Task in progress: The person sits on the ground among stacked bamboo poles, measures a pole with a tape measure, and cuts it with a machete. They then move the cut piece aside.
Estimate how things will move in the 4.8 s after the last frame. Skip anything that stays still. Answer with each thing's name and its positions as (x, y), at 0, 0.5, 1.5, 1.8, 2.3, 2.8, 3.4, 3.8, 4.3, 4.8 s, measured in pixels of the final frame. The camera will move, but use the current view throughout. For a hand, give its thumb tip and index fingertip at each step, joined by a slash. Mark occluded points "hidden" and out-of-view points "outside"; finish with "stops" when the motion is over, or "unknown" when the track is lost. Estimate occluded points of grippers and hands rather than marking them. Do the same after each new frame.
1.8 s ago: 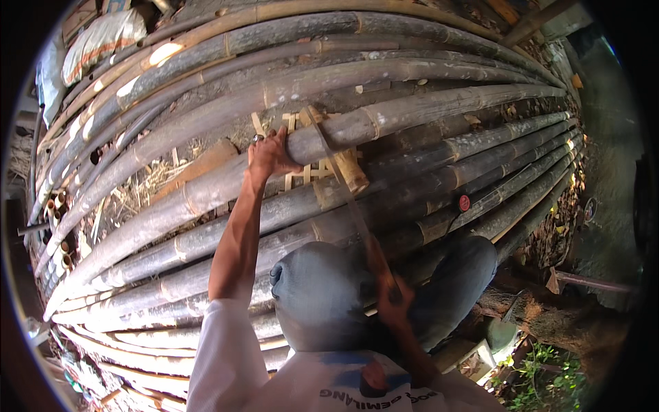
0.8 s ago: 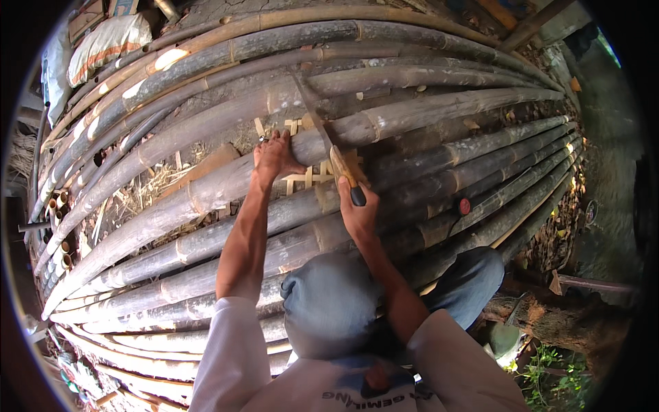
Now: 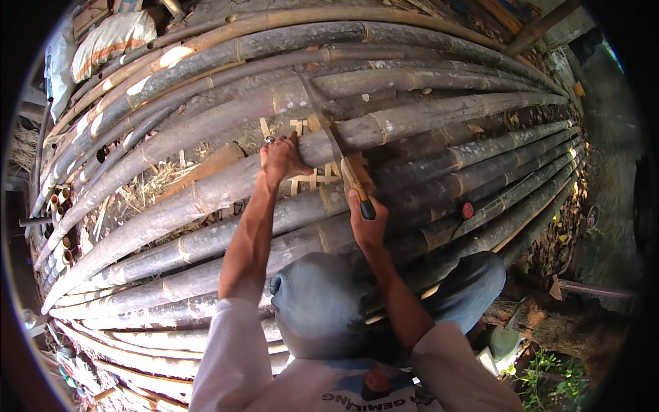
hand saw with wooden handle: (338, 157) (361, 216) (355, 189) (364, 206) (350, 176) (375, 228) (356, 193) (356, 202) (367, 233) (353, 188)
grey bamboo pole section: (194, 201) (190, 206) (187, 204) (188, 206) (191, 202) (186, 217) (189, 206) (187, 211) (185, 212) (189, 208)
right hand: (359, 212)/(360, 213) (380, 257)/(380, 261) (374, 240)/(376, 245) (380, 247)/(382, 247) (368, 235)/(369, 239) (393, 276)/(395, 273) (374, 251)/(377, 250) (376, 258)/(377, 259) (381, 279)/(383, 274) (371, 243)/(376, 242)

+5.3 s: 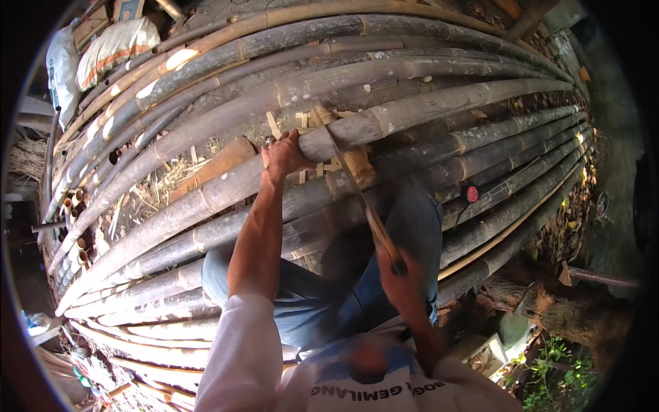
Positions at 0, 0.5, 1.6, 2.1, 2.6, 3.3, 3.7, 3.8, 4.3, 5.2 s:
hand saw with wooden handle: (366, 204) (365, 199) (344, 189) (353, 206) (338, 169) (344, 178) (341, 172) (349, 196) (360, 223) (340, 180)
left hand: (318, 166)/(301, 139) (319, 164)/(300, 136) (305, 172)/(291, 139) (307, 170)/(293, 141) (309, 174)/(297, 139) (311, 170)/(297, 139) (311, 172)/(298, 140) (310, 174)/(295, 142) (301, 171)/(289, 140) (308, 175)/(296, 141)
right hand: (384, 247)/(385, 247) (378, 238)/(380, 237) (358, 230)/(360, 234) (367, 245)/(374, 249) (354, 222)/(355, 225) (365, 228)/(372, 227) (362, 226)/(364, 228) (369, 248)/(372, 247) (371, 260)/(377, 254) (357, 225)/(359, 227)

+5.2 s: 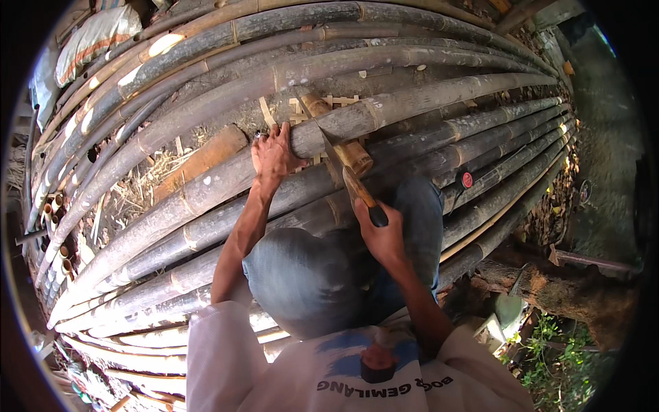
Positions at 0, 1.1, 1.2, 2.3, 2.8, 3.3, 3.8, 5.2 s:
hand saw with wooden handle: (342, 167) (344, 178) (351, 191) (337, 168) (364, 217) (339, 166) (342, 175) (326, 141)
long grey bamboo pole: (432, 96) (429, 94) (425, 92) (423, 88) (410, 86) (428, 89) (421, 87) (421, 85)
right hand: (364, 212)/(365, 213) (362, 218)/(364, 222) (370, 231)/(372, 235) (362, 209)/(366, 209) (377, 255)/(380, 250) (355, 212)/(359, 216) (359, 217)/(361, 215) (342, 190)/(347, 189)

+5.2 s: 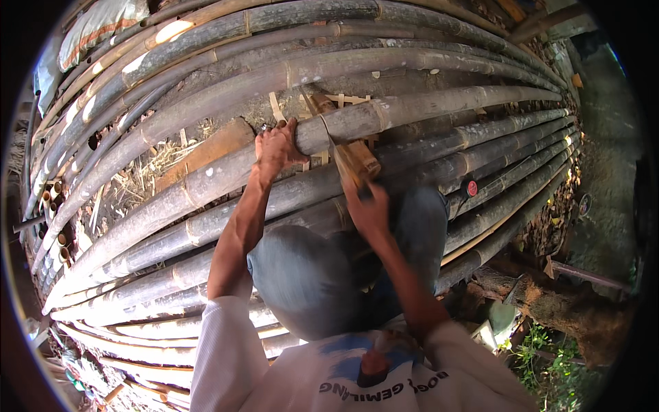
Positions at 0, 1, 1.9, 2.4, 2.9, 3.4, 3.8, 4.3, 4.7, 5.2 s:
hand saw with wooden handle: (336, 147) (357, 209) (349, 193) (324, 144) (328, 142) (332, 152) (335, 161) (331, 139) (329, 140) (331, 168)
long grey bamboo pole: (438, 102) (419, 94) (425, 94) (428, 89) stops
grey bamboo pole section: (186, 195) (180, 199) (180, 198) (180, 200) (182, 199) (186, 209) (189, 213) (185, 213) (183, 213) (185, 198)
left hand: (298, 160)/(289, 124) (294, 162)/(284, 130) (296, 164)/(286, 132) (300, 164)/(289, 129) (294, 159)/(287, 124) (301, 169)/(294, 135) (302, 183)/(290, 143) (286, 186)/(271, 156) (272, 184)/(269, 144) (271, 175)/(264, 148)
right hand: (349, 197)/(353, 195) (369, 237)/(368, 232) (362, 226)/(364, 227) (338, 173)/(341, 176) (338, 168)/(343, 170) (344, 182)/(347, 183) (346, 195)/(347, 198) (340, 175)/(344, 182) (336, 167)/(340, 172) (340, 201)/(345, 203)

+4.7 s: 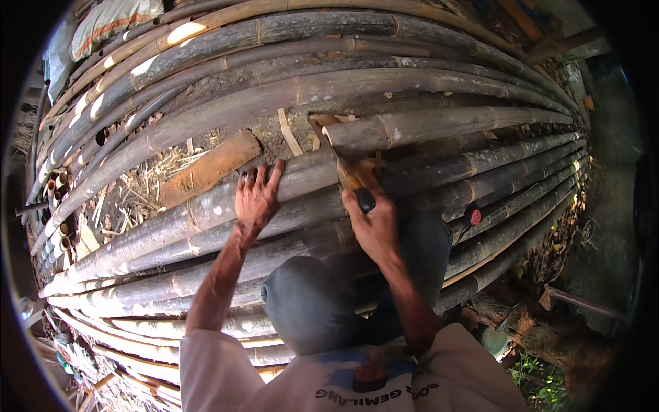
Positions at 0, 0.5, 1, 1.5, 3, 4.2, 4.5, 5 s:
hand saw with wooden handle: (342, 167) (342, 191) (364, 210) (390, 244) (490, 237) (490, 244) (499, 234) (481, 224)
long grey bamboo pole: (445, 122) (445, 122) (445, 122) (445, 122) (445, 122) (445, 122) (445, 122) (483, 103)
grey bamboo pole section: (188, 218) (191, 202) (195, 208) (198, 208) (213, 199) stops
left hand: (280, 200)/(280, 160) (280, 190)/(275, 159) (293, 196)/(273, 163) (294, 194)/(271, 162) (327, 137)/(319, 137) (470, 155)/(470, 145) (346, 145)/(339, 144) (309, 108)/(305, 114)
right hand: (346, 198)/(350, 201) (347, 227)/(352, 229) (372, 246)/(381, 253) (401, 282)/(412, 291) (495, 286)/(494, 288) (476, 294)/(472, 303) (467, 260)/(471, 267) (447, 243)/(451, 248)

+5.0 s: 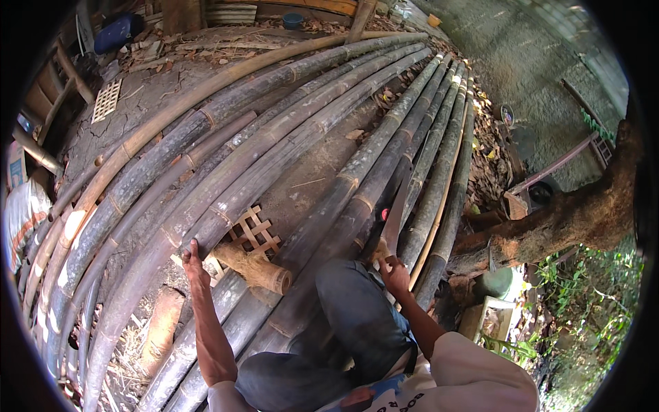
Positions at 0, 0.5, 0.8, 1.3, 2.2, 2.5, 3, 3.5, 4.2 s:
hand saw with wooden handle: (393, 221) (385, 251) hidden hidden hidden hidden hidden hidden hidden
long grey bamboo pole: (304, 137) (299, 191) (268, 248) (182, 323) (200, 358) (197, 328) (219, 348) (234, 363) (239, 377)
left hand: (191, 241)/(193, 248) (193, 319)/(193, 312) outside/(147, 409) (190, 349)/(194, 326) (161, 409)/(148, 392) (187, 333)/(188, 310) outside/(157, 400) outside/(188, 399) outside/(188, 403)
right hand: (378, 260)/(386, 259) (375, 184)/(364, 196) (350, 162)/(334, 177) (214, 293)/(202, 297) (323, 168)/(318, 170) (253, 272)/(239, 271) (391, 173)/(379, 169) (339, 162)/(337, 154) (339, 179)/(337, 170)

